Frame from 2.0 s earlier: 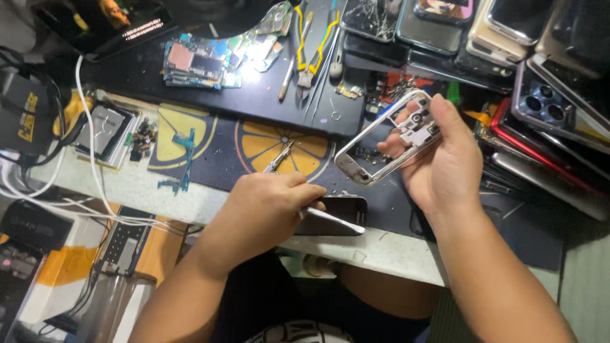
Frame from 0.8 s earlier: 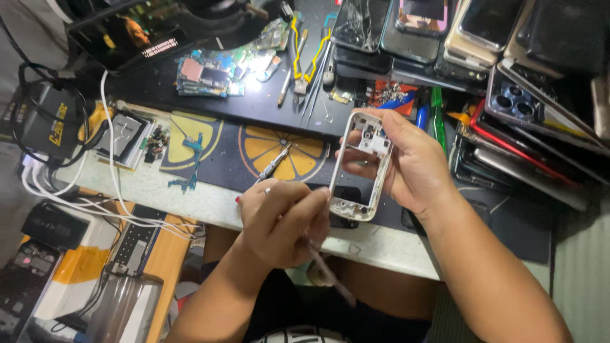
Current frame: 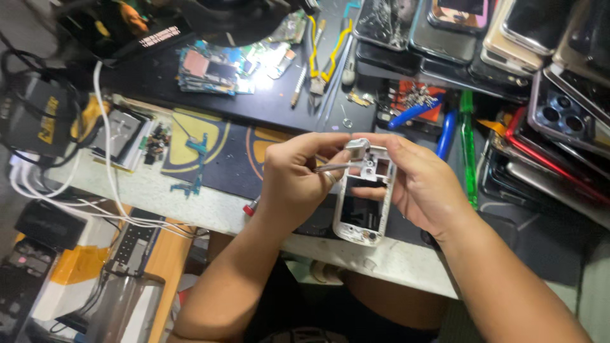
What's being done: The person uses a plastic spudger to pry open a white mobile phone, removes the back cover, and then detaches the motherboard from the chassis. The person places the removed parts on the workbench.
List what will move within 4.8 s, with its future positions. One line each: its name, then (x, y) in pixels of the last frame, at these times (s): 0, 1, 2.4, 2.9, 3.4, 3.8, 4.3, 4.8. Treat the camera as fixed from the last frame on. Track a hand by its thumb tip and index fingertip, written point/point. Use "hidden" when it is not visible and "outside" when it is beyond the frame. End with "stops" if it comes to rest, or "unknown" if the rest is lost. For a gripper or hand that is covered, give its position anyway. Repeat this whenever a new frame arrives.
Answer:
white phone housing frame: (365, 193) (369, 197) (507, 245) stops
thin silver spudger: (334, 168) hidden (319, 198) (309, 252) (318, 194) (231, 278) (257, 238) (204, 230)
black phone screen and chassis: (324, 217) (324, 217) (324, 217) (334, 215) (343, 183) (349, 191) (342, 197) (342, 197)
small silver-white phone component: (356, 146) (348, 138) (342, 158) hidden hidden hidden hidden hidden
left hand: (351, 157)/(351, 135) (333, 156)/(333, 130) (330, 150)/(343, 132) (291, 233)/(306, 222) (306, 183)/(310, 159) (249, 274)/(289, 215) (279, 245)/(292, 209) (244, 206)/(237, 194)
right hand: (395, 136)/(359, 138) (400, 137)/(366, 139) (418, 240)/(440, 209) (381, 247)/(369, 214) (391, 181)/(385, 168) (391, 186)/(378, 170) (400, 188)/(392, 171) (427, 171)/(432, 169)

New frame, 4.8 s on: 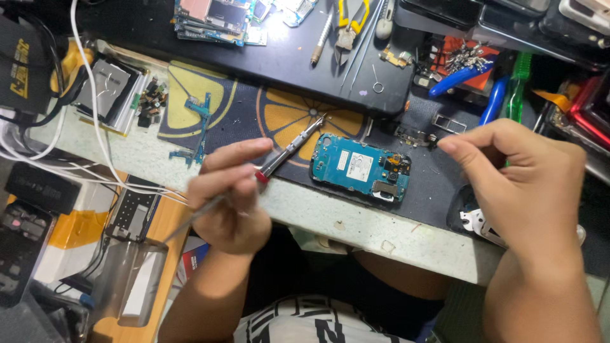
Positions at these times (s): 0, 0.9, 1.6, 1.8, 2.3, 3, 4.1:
thin silver spudger: (210, 206) (276, 136) (235, 172) stops
red-capped precision screwdriver: (290, 150) (290, 150) (292, 147) (296, 131) (307, 106) (331, 136) hidden
left hand: (254, 181)/(246, 166) (259, 158)/(263, 144) (285, 155)/(276, 145) (308, 133)/(293, 114) (298, 124)/(284, 80) (337, 142)/(337, 114) (326, 156)/(335, 136)
right hand: (455, 147)/(462, 144) (450, 146)/(462, 124) (416, 168)/(424, 138) (385, 217)/(381, 161) (385, 210)/(378, 165) (385, 211)/(376, 170) (420, 193)/(402, 136)

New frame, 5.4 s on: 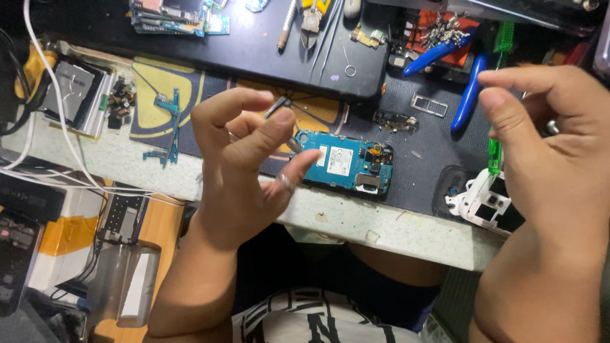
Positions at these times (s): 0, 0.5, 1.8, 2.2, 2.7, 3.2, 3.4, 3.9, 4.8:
red-capped precision screwdriver: (289, 139) (289, 140) (292, 146) (275, 137) (298, 156) (328, 148) (308, 144) (275, 139) (282, 151)
left hand: (308, 146)/(286, 115) (305, 144)/(279, 117) (306, 147)/(287, 119) (293, 140)/(257, 103) (315, 167)/(231, 117) (354, 159)/(284, 112) (326, 155)/(253, 117) (279, 149)/(261, 160) (319, 185)/(308, 148)
right hand: (487, 97)/(493, 84) (401, 199)/(387, 181) (400, 192)/(404, 182) (395, 192)/(401, 179) (383, 186)/(381, 157) (384, 167)/(391, 157) (384, 182)/(390, 153) (374, 196)/(384, 166) (372, 199)/(381, 167)

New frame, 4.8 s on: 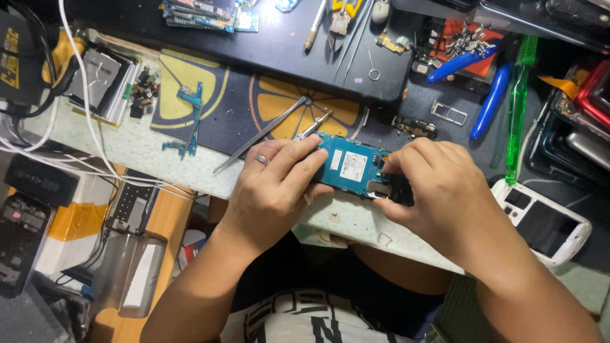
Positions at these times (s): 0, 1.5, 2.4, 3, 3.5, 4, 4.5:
thin silver spudger: (261, 134) (275, 167) (321, 214) (316, 217) stops
black phone screen and chassis: (356, 171) (358, 170) (359, 170) (359, 172) (368, 170) stops
blue phone motherboard: (355, 167) (356, 162) (357, 162) (358, 163) (362, 151) (370, 139) (370, 134)
left hand: (330, 186)/(323, 149) (304, 177)/(299, 153) (322, 223)/(299, 243) (328, 218)/(310, 222) (324, 219)/(309, 223) stops
right hand: (381, 204)/(393, 172) (364, 198)/(359, 146) (366, 198)/(360, 142) (371, 197)/(361, 142) (373, 177)/(371, 149) (398, 159)/(401, 132) (406, 148)/(398, 130)

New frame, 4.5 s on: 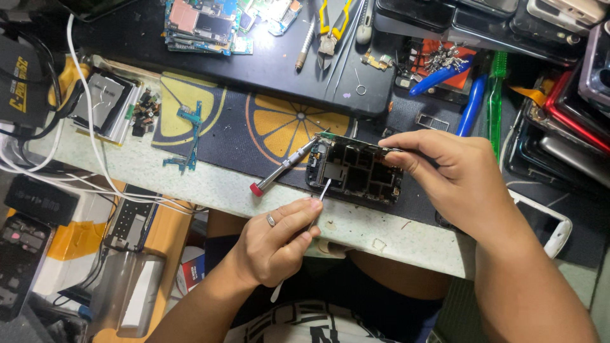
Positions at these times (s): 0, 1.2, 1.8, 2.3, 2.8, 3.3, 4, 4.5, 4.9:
thin silver spudger: (310, 224) (333, 153) (278, 194) (265, 139) (281, 190) (303, 193) (333, 175) (339, 183) (291, 186)
blue phone motherboard: (360, 144) (374, 147) (360, 129) (375, 116) (372, 123) (370, 130) (364, 138) (376, 123) (398, 99)
left hand: (319, 227)/(303, 232) (361, 152)/(354, 146) (336, 172)/(331, 165) (267, 135)/(268, 125) (316, 194)/(303, 180) (340, 193)/(330, 182) (367, 168)/(353, 159) (367, 172)/(358, 166) (340, 169)/(328, 162)
right hand: (396, 157)/(387, 140) (385, 158)/(383, 139) (390, 146)/(391, 132) (412, 130)/(403, 121) (409, 135)/(402, 128) (398, 149)/(401, 133) (391, 155)/(396, 135) (409, 138)/(417, 127) (422, 121)/(436, 110)

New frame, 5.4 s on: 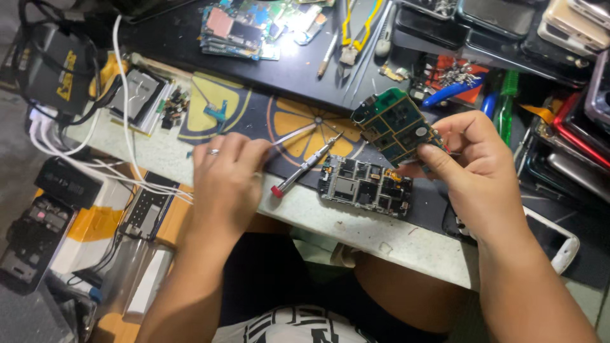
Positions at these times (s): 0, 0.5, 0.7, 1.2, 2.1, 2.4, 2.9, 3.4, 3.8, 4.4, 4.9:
blue phone motherboard: (396, 128) (386, 130) (369, 172) (377, 164) (385, 231) (383, 220) (410, 175) (389, 174) (391, 173) (381, 149) (386, 149)
left hand: (263, 155)/(269, 146) (304, 160)/(300, 147) (335, 162)/(346, 138) (346, 179)/(351, 152) (348, 200)/(371, 184) (362, 201)/(367, 183) (232, 125)/(235, 116) (165, 116)/(172, 107) (349, 218)/(345, 201) (353, 180)/(343, 151) (366, 203)/(353, 136)
right hand: (425, 147)/(435, 132) (417, 150)/(426, 135) (399, 182)/(399, 174) (421, 151)/(426, 112) (392, 190)/(378, 163) (398, 178)/(390, 154) (447, 144)/(445, 119) (421, 148)/(419, 123) (423, 144)/(424, 119) (429, 142)/(431, 122) (437, 136)/(437, 114)

